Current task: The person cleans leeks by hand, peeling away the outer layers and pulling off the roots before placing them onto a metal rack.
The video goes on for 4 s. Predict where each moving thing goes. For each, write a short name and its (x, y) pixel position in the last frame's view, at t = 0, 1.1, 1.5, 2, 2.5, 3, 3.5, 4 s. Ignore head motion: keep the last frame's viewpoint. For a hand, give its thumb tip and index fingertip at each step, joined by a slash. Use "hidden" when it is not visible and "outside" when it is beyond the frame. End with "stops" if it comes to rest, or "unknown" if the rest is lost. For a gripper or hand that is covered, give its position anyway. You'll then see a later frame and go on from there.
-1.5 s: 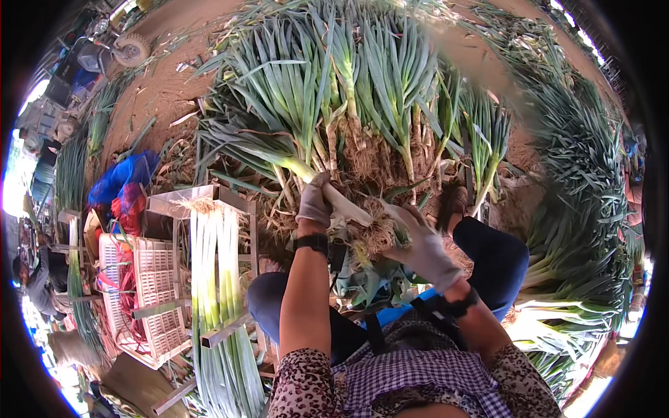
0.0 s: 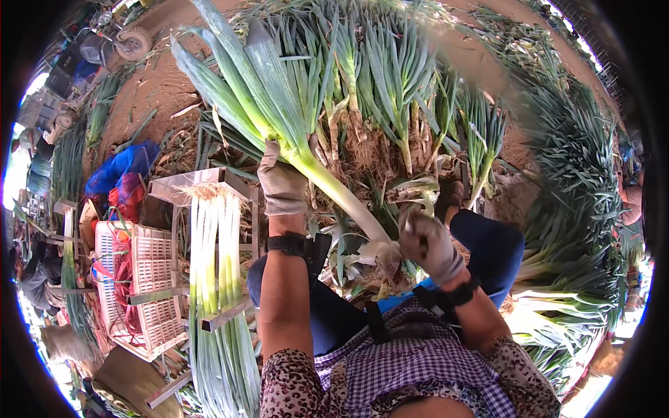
thick leek with broad leaves: (298, 157) (324, 146) (326, 142) (326, 140) (318, 129) (326, 138) (329, 139) (316, 135)
left hand: (268, 139)/(281, 123) (357, 169)/(350, 170) (361, 161)/(352, 163) (372, 178)/(364, 181) (363, 160)/(359, 162) (368, 170)/(361, 171) (372, 174)/(365, 177) (352, 174)/(344, 176)
right hand: (417, 231)/(407, 232) (391, 234)/(389, 229) (414, 268)/(414, 255) (388, 230)/(397, 224) (406, 255)/(428, 213) (383, 253)/(387, 235) (400, 268)/(404, 240) (461, 256)/(456, 236)

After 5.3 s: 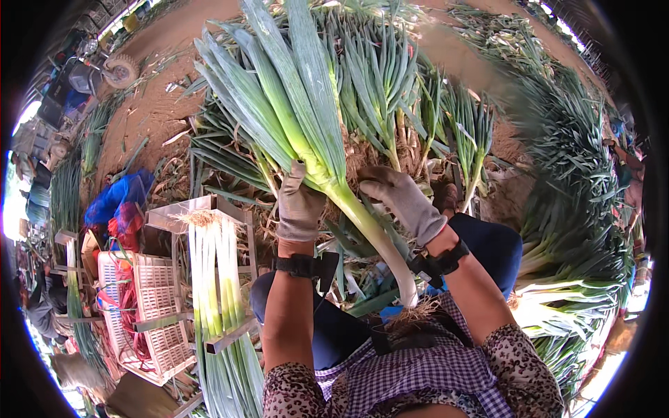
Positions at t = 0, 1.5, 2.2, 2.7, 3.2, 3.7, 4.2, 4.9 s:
thick leek with broad leaves: (329, 180) (552, 310) hidden hidden hidden hidden hidden hidden
long leek with a bent leaf: (336, 98) (336, 98) (336, 98) (335, 90) (354, 120) (355, 140) (293, 178) (279, 193)
left hand: (298, 161)/(304, 141) (409, 203)/(410, 197) (315, 189)/(319, 190) (321, 199)/(331, 201) (319, 197)/(327, 197) (330, 165)/(333, 159) (304, 176)/(302, 162) (280, 184)/(290, 174)
right hand: (364, 191)/(359, 177) (513, 307)/(509, 305) (549, 229)/(553, 220) (352, 173)/(348, 162) (376, 188)/(366, 190) (413, 255)/(410, 227) (330, 207)/(330, 187) (301, 216)/(299, 191)

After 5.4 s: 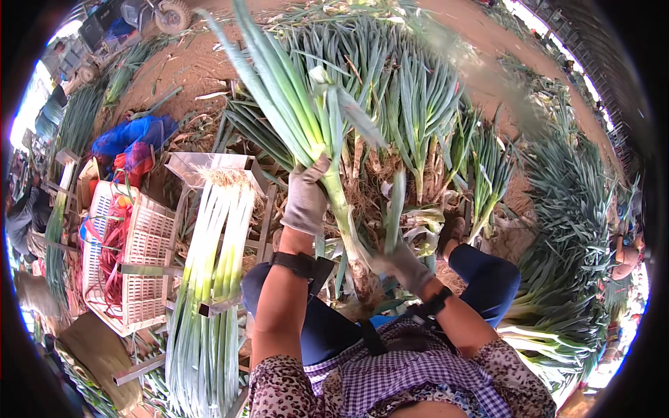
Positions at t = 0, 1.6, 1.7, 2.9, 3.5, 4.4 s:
long leek with a bent leaf: (324, 167) (312, 170) (311, 163) (296, 149) (337, 144) (336, 149)
left hand: (322, 154)/(329, 147) (319, 162)/(325, 161) (319, 151)/(325, 153) (314, 149)/(309, 152) (347, 147)/(338, 146) (349, 152)/(341, 150)
right hand: (371, 251)/(374, 249) (376, 255)/(367, 243) (381, 263)/(370, 250) (400, 235)/(403, 206) (384, 244)/(385, 233) (430, 244)/(424, 245)

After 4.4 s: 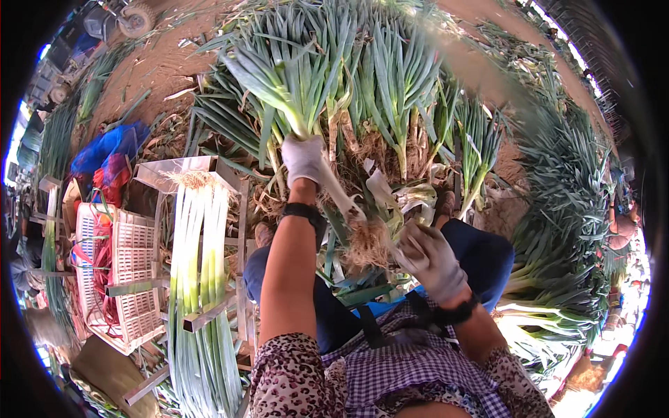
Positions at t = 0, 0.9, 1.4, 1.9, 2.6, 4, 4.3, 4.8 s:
long leek with a bent leaf: (303, 136) (295, 124) (295, 124) (304, 114) (303, 132) (299, 134) (318, 135) (301, 160)
left hand: (317, 137)/(309, 136) (312, 116)/(305, 114) (314, 120)/(302, 119) (325, 122)/(309, 121) (321, 134)/(310, 135) (313, 139)/(300, 132) (343, 133)/(330, 132) (325, 175)/(312, 171)
right hand: (413, 233)/(406, 233) (413, 257)/(411, 249) (357, 233)/(366, 212) (347, 237)/(351, 221) (378, 263)/(381, 255) (438, 288)/(431, 273) (364, 225)/(376, 194) (402, 304)/(401, 273)

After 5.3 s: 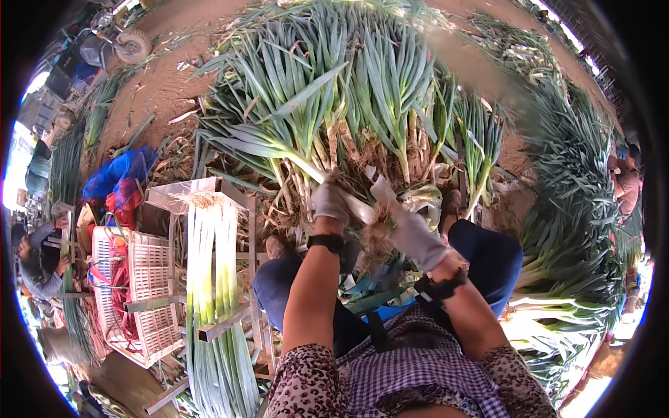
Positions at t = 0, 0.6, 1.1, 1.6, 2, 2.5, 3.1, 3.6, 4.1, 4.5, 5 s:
long leek with a bent leaf: (306, 167) (299, 142) (309, 152) (289, 159) (270, 169) (278, 169) (278, 167) (274, 156) (268, 159) (275, 160) (274, 172)
left hand: (333, 170)/(332, 169) (318, 149)/(318, 144) (335, 171)/(331, 156) (304, 164)/(302, 156) (282, 172)/(284, 161) (294, 169)/(295, 162) (298, 164)/(293, 165) (257, 157)/(275, 154) (262, 156)/(273, 155) (274, 160)/(280, 162) (278, 165)/(283, 163)
right hand: (375, 226)/(378, 210) (426, 241)/(428, 232) (355, 193)/(366, 186) (421, 205)/(413, 208) (434, 245)/(439, 231) (355, 247)/(366, 237) (380, 273)/(385, 270) (347, 251)/(356, 232) (377, 263)/(398, 252) (378, 270)/(379, 236) (378, 253)/(382, 239)

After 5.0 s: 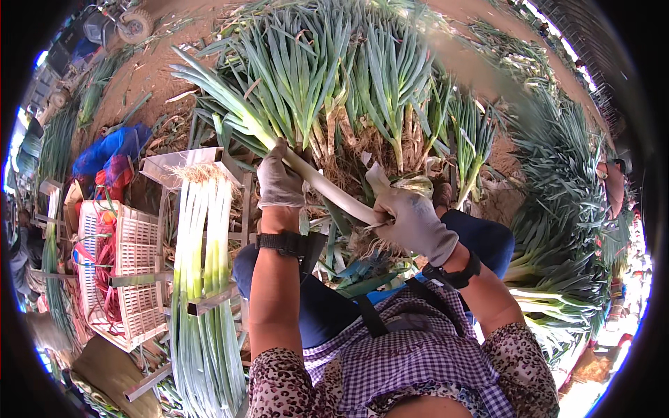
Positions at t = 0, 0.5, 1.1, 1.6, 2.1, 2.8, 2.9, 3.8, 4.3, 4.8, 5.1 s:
long leek with a bent leaf: (274, 146) (287, 143) (321, 128) (328, 141) (524, 158) (530, 322) (532, 323) (532, 323) (532, 323) (532, 323) hidden
slender leek with dark leaves: hidden hidden hidden hidden (470, 356) (470, 356) (470, 356) (467, 357) (479, 363) (499, 352) hidden
left hand: (279, 139)/(284, 138) (290, 136)/(292, 138) (302, 130)/(308, 129) (314, 145)/(318, 149) (394, 114)/(393, 116) (449, 209)/(453, 202) (415, 195)/(421, 187) (331, 177)/(334, 171) (371, 192)/(372, 190) (352, 212)/(353, 207) (356, 214)/(357, 210)
right hand: (377, 228)/(381, 214) (383, 230)/(386, 221) (387, 240)/(383, 212) (443, 295)/(444, 254) (449, 249)/(466, 219) (470, 305)/(473, 305) (474, 316)/(471, 311) (465, 348)/(462, 351) (475, 355)/(473, 359) (504, 343)/(507, 349) (520, 266)/(530, 259)

